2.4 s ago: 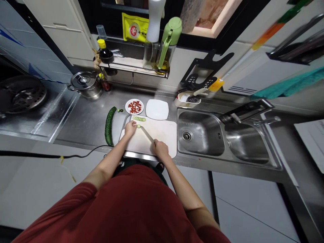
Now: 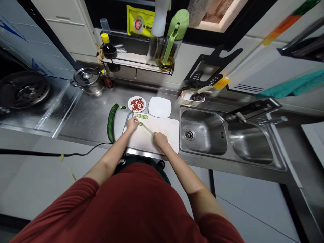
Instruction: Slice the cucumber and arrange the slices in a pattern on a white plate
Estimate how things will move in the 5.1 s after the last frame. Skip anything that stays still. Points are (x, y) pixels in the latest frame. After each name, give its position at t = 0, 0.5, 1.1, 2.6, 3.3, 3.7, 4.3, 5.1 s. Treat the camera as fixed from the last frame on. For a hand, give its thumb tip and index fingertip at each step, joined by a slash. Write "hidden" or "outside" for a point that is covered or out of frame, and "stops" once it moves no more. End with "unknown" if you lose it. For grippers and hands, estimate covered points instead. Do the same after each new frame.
kitchen knife: (149, 131) (149, 131) (149, 131) (158, 135) stops
cucumber slice: (146, 117) (146, 117) (146, 117) (146, 117) (146, 117) (146, 117) (146, 120) (144, 126)
left hand: (139, 122)/(138, 121) (138, 123)/(138, 121) (138, 122)/(137, 121) (140, 124)/(139, 123) (138, 119)/(139, 117) (146, 118)/(147, 116) (146, 121)/(146, 119) (144, 128)/(143, 125)
right hand: (158, 138)/(155, 137) (158, 137)/(154, 137) (157, 138)/(154, 137) (162, 141)/(162, 142) stops

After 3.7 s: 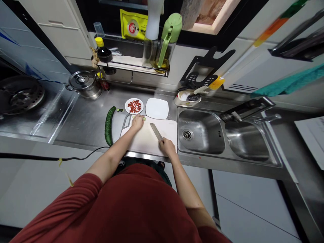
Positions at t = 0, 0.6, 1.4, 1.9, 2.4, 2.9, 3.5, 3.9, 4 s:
kitchen knife: (157, 134) (158, 134) (157, 135) (151, 137) stops
cucumber slice: (144, 119) (144, 122) (141, 128) stops
left hand: (144, 120)/(145, 118) (144, 122)/(143, 121) (141, 129)/(141, 127) (140, 128)/(140, 127) stops
right hand: (161, 141)/(162, 142) (161, 141)/(162, 142) (160, 142)/(161, 142) (157, 145)/(157, 144) stops

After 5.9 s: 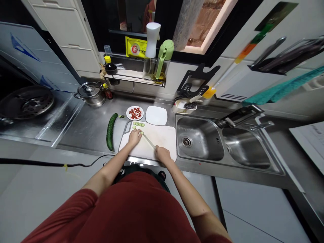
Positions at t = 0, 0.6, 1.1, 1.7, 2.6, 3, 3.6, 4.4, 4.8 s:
kitchen knife: (151, 142) (157, 139) (158, 139) (158, 139) (158, 139) (158, 139) (157, 139) (150, 144) (150, 144)
cucumber slice: (142, 133) (142, 133) (133, 128) (134, 127) hidden hidden (134, 128) hidden hidden
cucumber slice: (143, 125) (143, 125) (143, 125) (143, 125) (143, 125) (143, 131) (142, 134) stops
left hand: (141, 134)/(141, 131) (141, 134)/(141, 133) (133, 129)/(132, 129) (132, 128)/(133, 127) (142, 126)/(143, 125) (142, 132)/(142, 130) (140, 134)/(141, 132) stops

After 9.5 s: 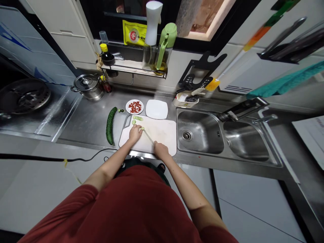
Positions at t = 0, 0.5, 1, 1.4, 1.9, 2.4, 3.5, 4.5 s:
kitchen knife: (150, 138) (152, 139) (157, 137) stops
cucumber slice: (143, 128) (142, 129) (143, 129) (143, 129) (143, 128) (135, 124) (135, 121) hidden
left hand: (142, 129)/(142, 127) (142, 129)/(142, 128) (143, 130)/(142, 128) (142, 130)/(143, 128) (142, 130)/(143, 128) (136, 127)/(136, 126) (136, 122)/(137, 121) (141, 120)/(142, 119)

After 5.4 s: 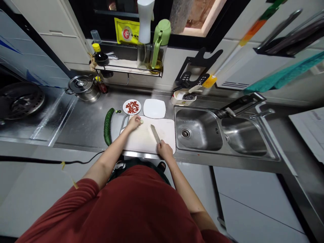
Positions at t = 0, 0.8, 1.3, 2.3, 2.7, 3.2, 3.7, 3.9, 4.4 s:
kitchen knife: (156, 136) (155, 136) (149, 137) (148, 136) stops
left hand: (141, 122)/(140, 119) (140, 129)/(141, 126) stops
right hand: (159, 144)/(160, 144) (158, 144)/(159, 143) (154, 145)/(154, 144) (156, 144)/(153, 142) stops

